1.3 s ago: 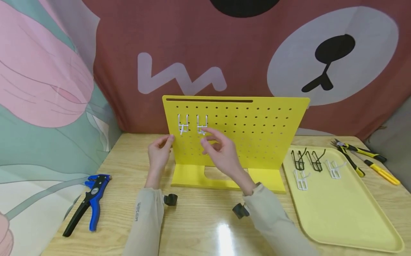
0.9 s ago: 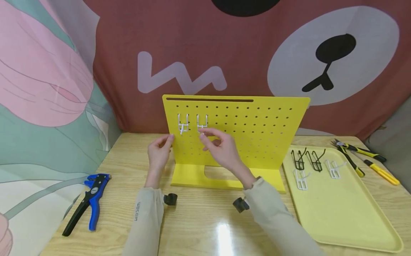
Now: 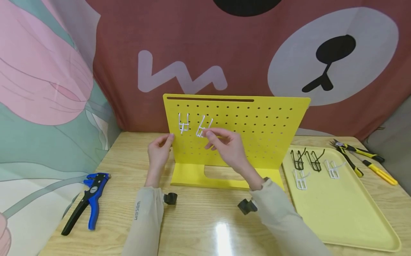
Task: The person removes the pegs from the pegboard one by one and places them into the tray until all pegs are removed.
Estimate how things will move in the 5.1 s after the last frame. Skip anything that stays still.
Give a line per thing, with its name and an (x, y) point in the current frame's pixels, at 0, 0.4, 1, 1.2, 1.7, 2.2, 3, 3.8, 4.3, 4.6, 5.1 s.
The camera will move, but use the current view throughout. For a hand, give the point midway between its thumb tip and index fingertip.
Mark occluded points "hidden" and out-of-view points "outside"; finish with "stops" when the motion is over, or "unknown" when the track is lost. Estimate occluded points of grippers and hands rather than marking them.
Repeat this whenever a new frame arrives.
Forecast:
white wire peg hook: (204, 128) (201, 142) (212, 151) (217, 153) (239, 157) (265, 155) (320, 160) (319, 183) stops
right hand: (206, 134) (207, 142) (220, 149) (225, 150) (247, 154) (276, 152) (331, 153) (327, 174) (324, 173) (321, 167) (279, 160)

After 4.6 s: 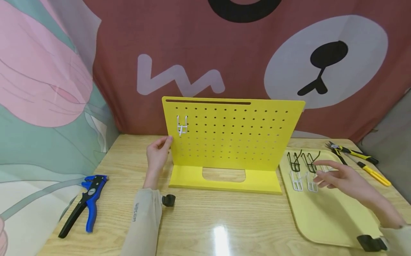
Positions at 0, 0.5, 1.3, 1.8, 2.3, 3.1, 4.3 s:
white wire peg hook: (182, 126) (182, 126) (182, 126) (182, 126) (182, 126) (178, 126) (219, 156)
right hand: (316, 168) (276, 161) (206, 149) (183, 137) (179, 134) (176, 136) (222, 165)

